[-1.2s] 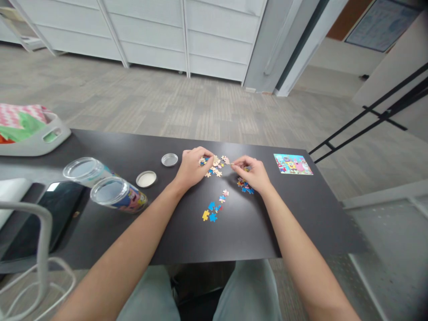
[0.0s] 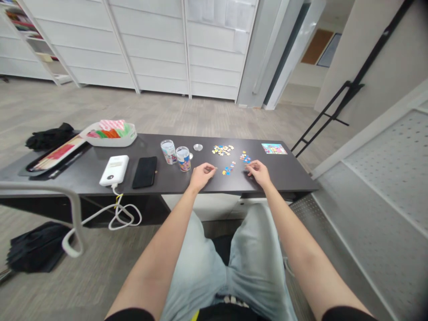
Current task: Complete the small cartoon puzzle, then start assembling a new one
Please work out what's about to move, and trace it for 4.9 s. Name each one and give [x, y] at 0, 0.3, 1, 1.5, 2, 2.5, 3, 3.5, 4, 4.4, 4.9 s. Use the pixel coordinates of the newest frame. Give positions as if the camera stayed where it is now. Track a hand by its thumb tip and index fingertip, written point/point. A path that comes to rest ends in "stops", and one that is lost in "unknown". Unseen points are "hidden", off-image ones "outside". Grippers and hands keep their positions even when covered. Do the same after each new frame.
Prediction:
blue puzzle piece: [245, 167] [245, 168] [237, 174] [239, 173] [242, 164] [258, 162] [254, 161] stops
light blue puzzle piece: [216, 169] [216, 168] [216, 166] [215, 167] [237, 172] stops
blue puzzle piece: hidden hidden hidden hidden hidden hidden hidden [221, 157] [223, 160] [223, 160] [243, 156]
left hand: [219, 170]/[214, 172] [220, 167]/[214, 170] [221, 165]/[210, 168] [219, 167]/[211, 168] [235, 167]/[236, 169] [222, 153]/[221, 150] [218, 158]/[221, 154] [220, 160]/[221, 159] [223, 165]/[224, 157] [216, 160]/[218, 158] [218, 160]/[219, 159]
right hand: [243, 165]/[250, 168] [244, 167]/[248, 168] [238, 176]/[235, 172] [239, 175]/[239, 174] [241, 162]/[241, 169] [257, 162]/[259, 166] [255, 160]/[259, 166] [255, 162]/[260, 165] [255, 159]/[258, 162] [226, 165]/[223, 161] [241, 159]/[240, 156]

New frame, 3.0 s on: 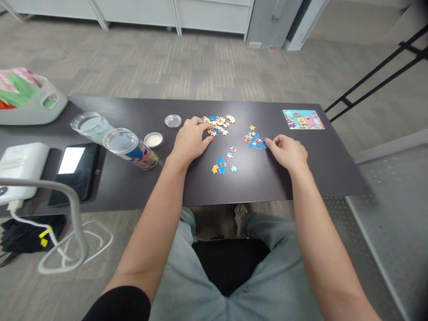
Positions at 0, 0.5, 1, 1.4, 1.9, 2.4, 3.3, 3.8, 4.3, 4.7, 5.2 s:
blue puzzle piece: hidden [212, 137] [215, 143] [215, 144] [248, 136] hidden hidden hidden hidden hidden hidden
pink puzzle piece: hidden hidden hidden hidden [225, 132] [225, 133] [238, 135] hidden hidden hidden hidden
yellow patterned puzzle piece: hidden hidden hidden hidden hidden hidden hidden hidden [220, 134] [230, 133] [262, 130]
left hand: [209, 138]/[213, 131] [211, 141]/[212, 141] [214, 150]/[216, 139] [205, 142]/[208, 139] [208, 143]/[209, 140] [211, 144]/[211, 138] [210, 144]/[208, 131] [211, 144]/[212, 131] [206, 142]/[209, 138] stops
right hand: [266, 141]/[273, 150] [266, 144]/[274, 150] [267, 142]/[272, 145] [219, 154]/[215, 145] [244, 141]/[244, 135] [228, 136]/[227, 134] [246, 140]/[236, 138] [231, 142]/[221, 134] [229, 142]/[220, 138] [232, 134]/[229, 130] [264, 130]/[266, 126]

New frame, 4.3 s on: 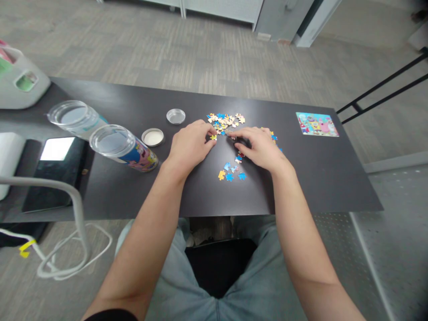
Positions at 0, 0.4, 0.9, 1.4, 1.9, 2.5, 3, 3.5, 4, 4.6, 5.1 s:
yellow puzzle piece: [213, 137] [215, 138] [217, 139] [222, 140] [226, 144] [232, 169] stops
yellow patterned puzzle piece: [227, 134] [238, 134] [273, 133] [274, 138] hidden hidden hidden hidden hidden hidden hidden
cream-backed puzzle piece: hidden [235, 138] [235, 138] [235, 138] [235, 138] [233, 139] [225, 146] [230, 142] [227, 145] [239, 139] [251, 137]
left hand: [212, 142]/[214, 138] [212, 143]/[214, 138] [214, 142]/[213, 140] [216, 143]/[216, 138] [219, 142]/[220, 139] [226, 164]/[222, 153] [215, 144]/[213, 132] [216, 144]/[215, 135] [218, 144]/[216, 135] [218, 145]/[219, 132] [219, 144]/[222, 132]
right hand: [237, 144]/[226, 139] [241, 136]/[238, 130] [276, 134]/[279, 129] [280, 141]/[281, 136] [254, 140]/[252, 140] [237, 143]/[234, 142] [230, 150]/[228, 149] [237, 144]/[229, 141] [233, 148]/[227, 146] [247, 144]/[237, 141] [255, 141]/[250, 136]

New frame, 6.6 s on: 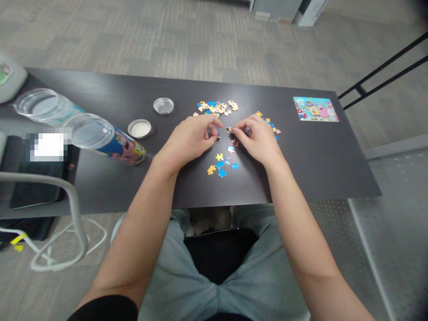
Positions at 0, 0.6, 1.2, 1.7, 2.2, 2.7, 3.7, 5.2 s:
multicolored puzzle piece: [229, 129] [244, 126] hidden hidden hidden hidden hidden hidden
blue puzzle piece: [218, 137] [218, 143] [221, 158] [221, 158] hidden hidden hidden hidden
blue and white puzzle piece: hidden [215, 131] [217, 137] [222, 151] stops
pink patterned puzzle piece: hidden hidden hidden hidden [206, 119] [205, 139] [210, 145] hidden
left hand: [210, 140]/[221, 132] [211, 142]/[211, 132] [212, 138]/[215, 136] [217, 147]/[218, 143] [207, 136]/[207, 122] [207, 137]/[200, 131] [206, 147]/[207, 135] [211, 144]/[207, 129]
right hand: [235, 130]/[231, 132] [247, 131]/[238, 126] [233, 135]/[226, 126] [227, 134]/[227, 116] [237, 136]/[236, 122] [238, 139]/[237, 127] [218, 155]/[209, 147] [224, 141]/[216, 123]

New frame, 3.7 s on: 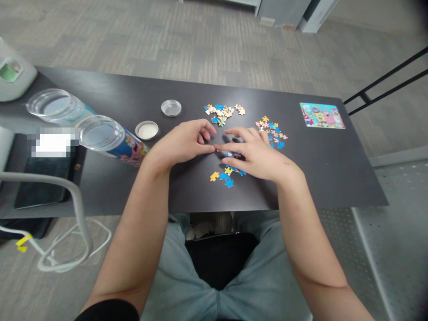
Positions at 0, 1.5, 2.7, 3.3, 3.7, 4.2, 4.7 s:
blue patterned puzzle piece: hidden [212, 129] [214, 148] [215, 151] stops
pale pink puzzle piece: hidden hidden [233, 107] [226, 128] [223, 135] [220, 140] [218, 143]
left hand: [212, 151]/[213, 139] [217, 147]/[213, 132] [220, 154]/[224, 145] [214, 138]/[217, 136] [218, 138]/[225, 130] [219, 141]/[222, 140] [215, 143]/[222, 140]
right hand: [225, 159]/[215, 150] [232, 146]/[223, 127] [237, 126]/[236, 111] [238, 131]/[233, 132] [241, 126]/[238, 123] [237, 124]/[233, 109] [243, 121]/[240, 111]

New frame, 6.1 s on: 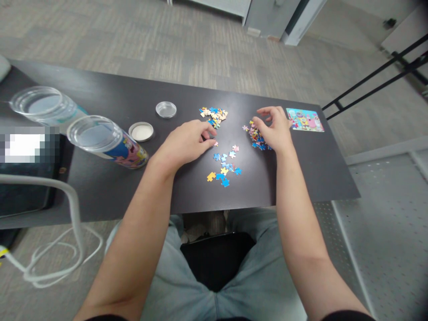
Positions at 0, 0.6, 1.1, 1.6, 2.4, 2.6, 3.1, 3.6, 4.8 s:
pale pink puzzle piece: [216, 144] [221, 152] [221, 152] [221, 152] [221, 152] [221, 152] [221, 152] [221, 152] hidden
green patterned puzzle piece: hidden [214, 124] [213, 138] [215, 146] [217, 149] [217, 149] [217, 149] [217, 149] hidden
blue puzzle piece: hidden hidden hidden hidden [207, 137] [206, 135] [208, 136] [206, 138] [212, 154]
blue puzzle piece: hidden hidden hidden hidden hidden hidden [211, 132] [218, 135] [221, 148]
left hand: [212, 144]/[214, 140] [211, 138]/[213, 123] [210, 142]/[214, 140] [208, 141]/[205, 131] [207, 140]/[208, 139] [206, 139]/[207, 137] [205, 140]/[204, 134] [205, 141]/[205, 137] [206, 140]/[206, 133]
right hand: [256, 122]/[256, 114] [252, 110]/[252, 107] [242, 122]/[241, 117] [229, 137]/[220, 126] [224, 141]/[218, 129] [224, 142]/[218, 130] [222, 142]/[211, 134] [227, 138]/[218, 135] [230, 136]/[221, 126]

